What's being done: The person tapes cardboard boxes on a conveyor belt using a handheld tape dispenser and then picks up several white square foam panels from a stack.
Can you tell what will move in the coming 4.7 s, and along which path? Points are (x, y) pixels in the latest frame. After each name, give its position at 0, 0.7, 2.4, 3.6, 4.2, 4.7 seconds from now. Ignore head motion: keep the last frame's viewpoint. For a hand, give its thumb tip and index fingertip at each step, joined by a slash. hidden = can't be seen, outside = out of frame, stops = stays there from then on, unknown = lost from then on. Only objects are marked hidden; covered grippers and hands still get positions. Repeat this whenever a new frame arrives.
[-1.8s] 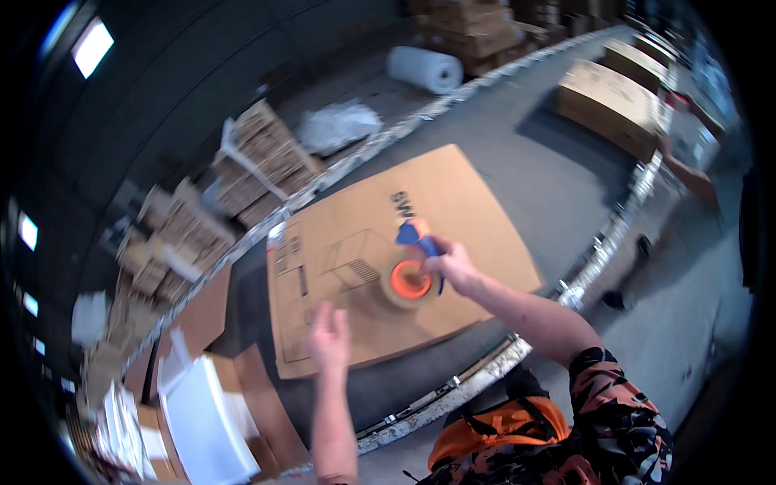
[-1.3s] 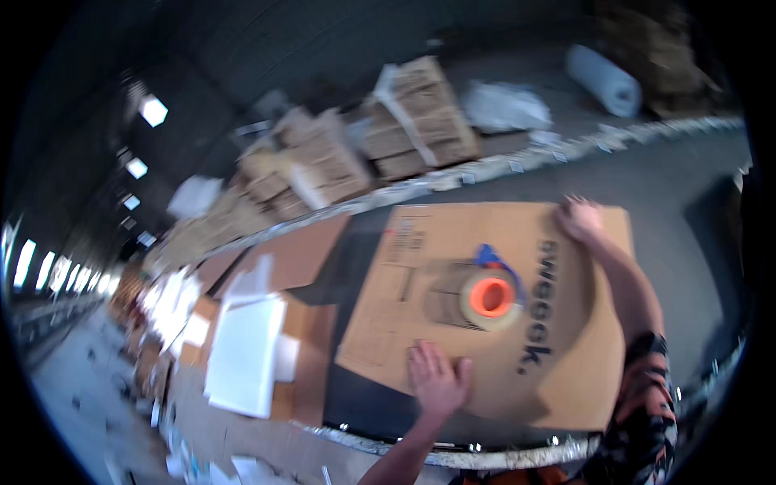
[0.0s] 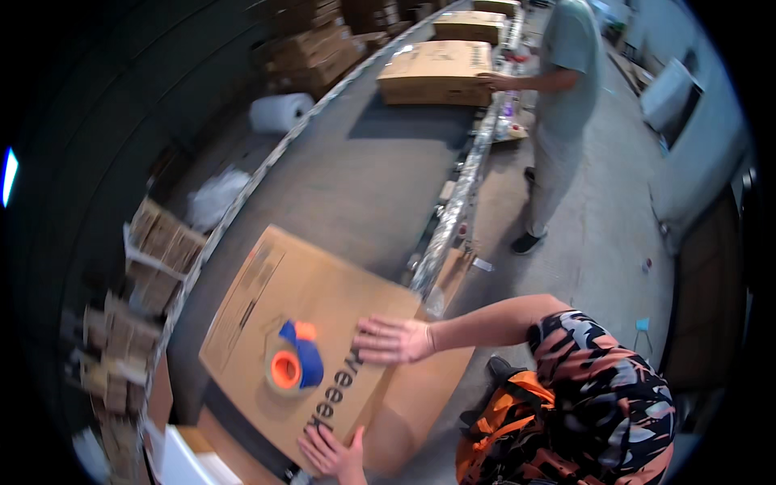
blue and orange tape dispenser: (293, 361) (293, 361) (351, 284) (482, 320) (457, 343) (507, 343)
sweeek cardboard box: (309, 346) (333, 320) (311, 327) (322, 317) (327, 315) (320, 322)
left hand: (360, 431)/(318, 428) (379, 407)/(339, 381) (405, 344)/(378, 312) (406, 343)/(381, 305) (408, 345)/(381, 302) (366, 426)/(318, 397)
right hand: (389, 358)/(356, 353) (470, 306)/(461, 303) (343, 285)/(341, 273) (495, 327)/(458, 299) (468, 348)/(453, 325) (507, 372)/(489, 348)

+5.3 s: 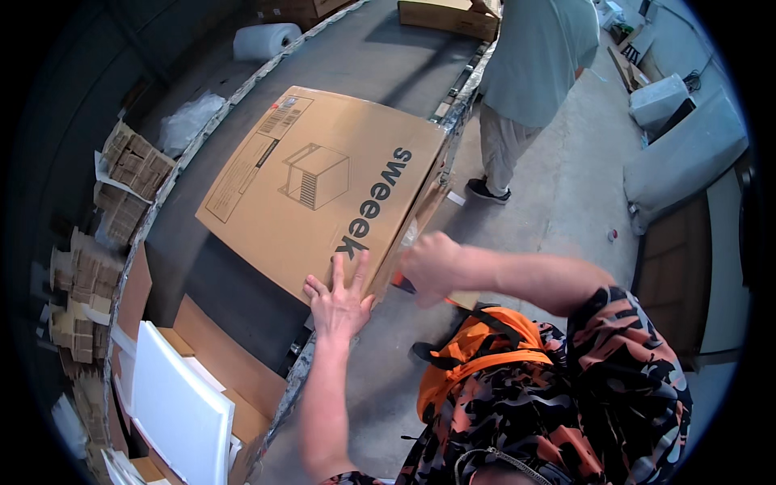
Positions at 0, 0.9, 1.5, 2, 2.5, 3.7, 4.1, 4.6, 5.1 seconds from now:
blue and orange tape dispenser: (407, 279) (472, 114) (447, 209) (423, 248) (356, 362) (340, 310) (400, 313) (341, 300) (443, 302)
sweeek cardboard box: (321, 188) (330, 199) (369, 139) (354, 169) (359, 164) (382, 169) (383, 169) (399, 169) (380, 145)
left hand: (371, 299)/(364, 252) (357, 329)/(374, 303) (418, 208)/(436, 195) (446, 173)/(436, 168) (386, 290)/(384, 272) (368, 286)/(393, 231) (360, 277)/(390, 230) (367, 277)/(397, 240) (368, 277)/(378, 263)
right hand: (421, 291)/(413, 276) (484, 114)/(466, 111) (462, 218)/(451, 194) (434, 258)/(433, 226) (363, 373)/(370, 336) (335, 321)/(336, 293) (405, 323)/(407, 288) (340, 315)/(343, 290) (440, 318)/(436, 294)

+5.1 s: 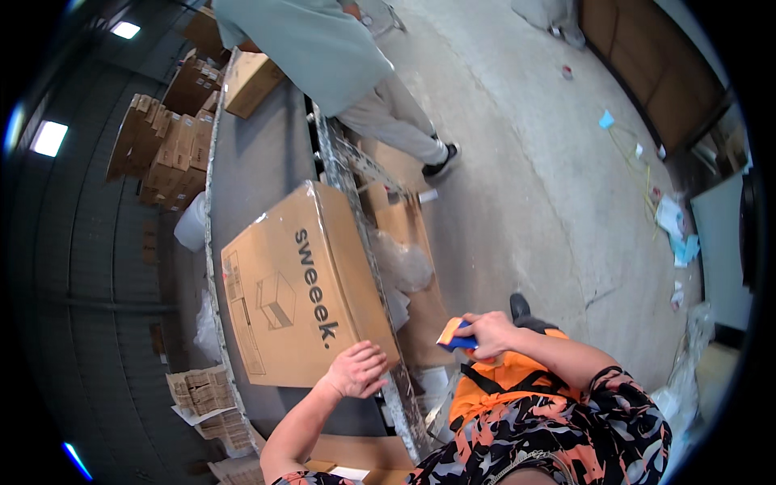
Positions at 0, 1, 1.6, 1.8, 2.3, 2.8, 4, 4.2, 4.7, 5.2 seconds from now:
blue and orange tape dispenser: (463, 338) (408, 183) (358, 175) (382, 194) (348, 157) (383, 202) (311, 179) (296, 190) (271, 210) (308, 194)
sweeek cardboard box: (301, 291) (280, 262) (265, 211) (271, 214) (263, 211) (272, 211) (266, 250) (255, 254) (249, 268) (245, 277)
left hand: (387, 381)/(384, 365) (354, 251)/(327, 228) (348, 182)/(303, 186) (345, 191)/(321, 191) (346, 179)/(308, 177) (345, 183)/(331, 186) (327, 297)/(317, 310) (302, 300)/(297, 310) (283, 308)/(284, 317) (356, 299)/(346, 312)
right hand: (472, 354)/(454, 337) (420, 183)/(402, 165) (361, 165)/(341, 187) (392, 184)/(373, 203) (354, 149)/(331, 163) (392, 193)/(379, 210) (318, 172)/(301, 172) (300, 186)/(288, 184) (277, 203)/(267, 200) (308, 181)/(299, 195)

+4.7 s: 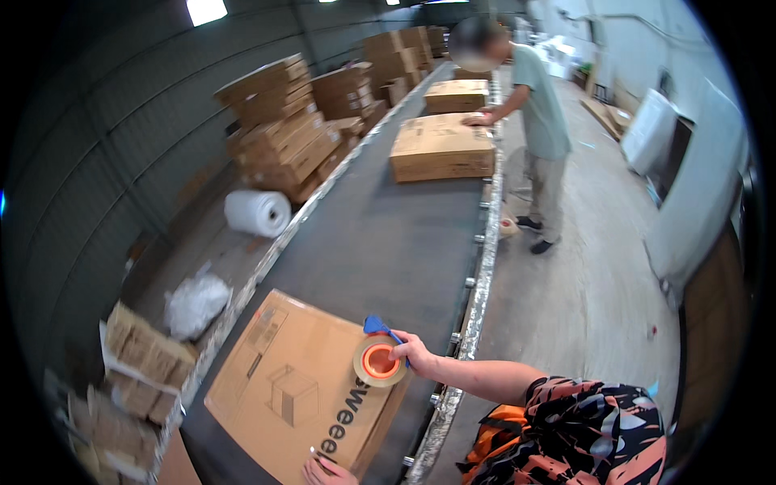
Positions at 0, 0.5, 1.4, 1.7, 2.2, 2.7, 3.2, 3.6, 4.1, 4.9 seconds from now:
blue and orange tape dispenser: (380, 354) (435, 403) outside outside hidden outside outside outside hidden hidden
sweeek cardboard box: (309, 388) (295, 401) stops
left hand: (322, 456)/(313, 457) outside unknown
right hand: (393, 357)/(381, 335) (450, 378)/(424, 372) outside outside unknown

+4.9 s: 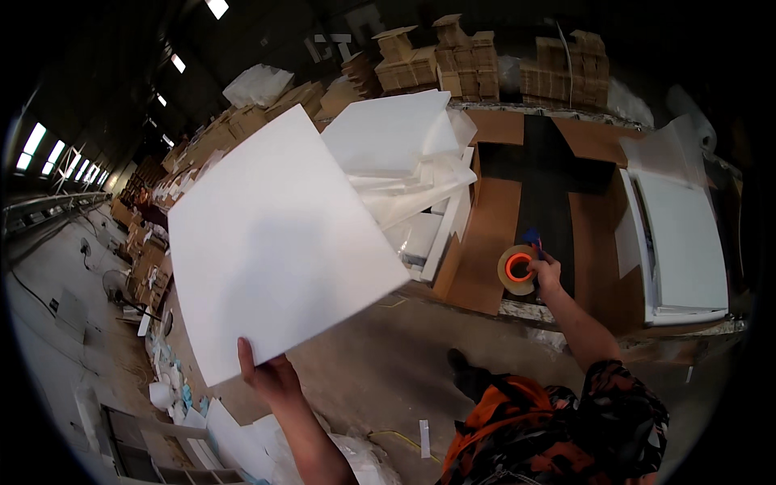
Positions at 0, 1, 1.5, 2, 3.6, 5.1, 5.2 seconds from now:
blue and orange tape dispenser: (521, 266) (510, 263) (510, 263) (510, 263) hidden (304, 193) (308, 211)
white square foam panel: (276, 242) (390, 159) (384, 166) (357, 154) hidden (218, 189) (214, 185)
large stack of white foam panels: (394, 145) (377, 156) (372, 165) (323, 149) hidden (236, 199) (235, 195)
left hand: (237, 342)/(240, 320) (259, 193)/(283, 197) (301, 204)/(311, 200) (275, 193)/(287, 185) unknown
right hand: (530, 267)/(532, 252) (462, 138)/(456, 154) (465, 158)/(461, 172) (474, 155)/(465, 161) (516, 214)/(517, 209) (309, 196)/(312, 192) (315, 216)/(318, 214)

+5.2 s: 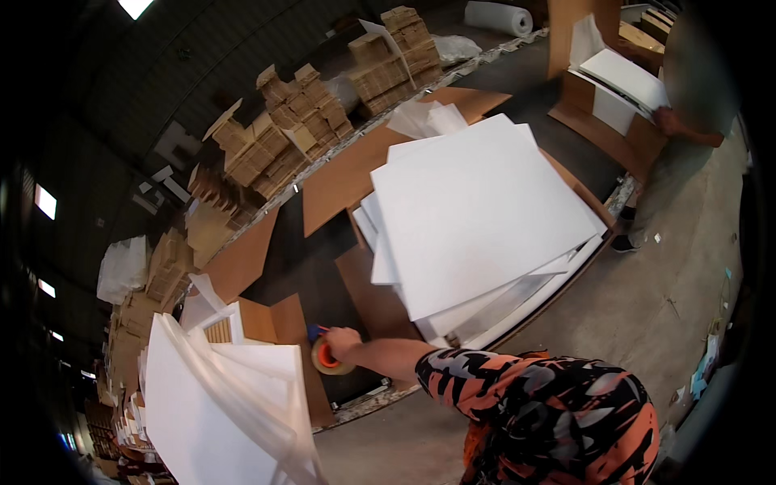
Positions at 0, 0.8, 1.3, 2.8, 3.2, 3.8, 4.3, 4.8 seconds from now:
blue and orange tape dispenser: (327, 352) (347, 358) (347, 358) hidden hidden hidden hidden hidden
white square foam panel: (194, 418) (224, 356) (236, 374) outside outside outside outside outside
large stack of white foam panels: (224, 406) (251, 354) (261, 374) outside outside outside outside outside
thin bunch of white foam panels: (483, 216) (476, 211) (457, 183) (209, 363) (161, 354) (147, 398) (166, 406) (166, 406)
left hand: (275, 468)/(275, 450) (279, 413)/(285, 396) (277, 428)/(283, 411) outside outside outside outside outside
right hand: (338, 349)/(335, 344) (548, 222)/(570, 207) (527, 226)/(540, 220) (241, 361)/(248, 350) (180, 353)/(187, 338) (164, 404)/(168, 398) (160, 448)/(159, 435) (177, 483)/(177, 472)

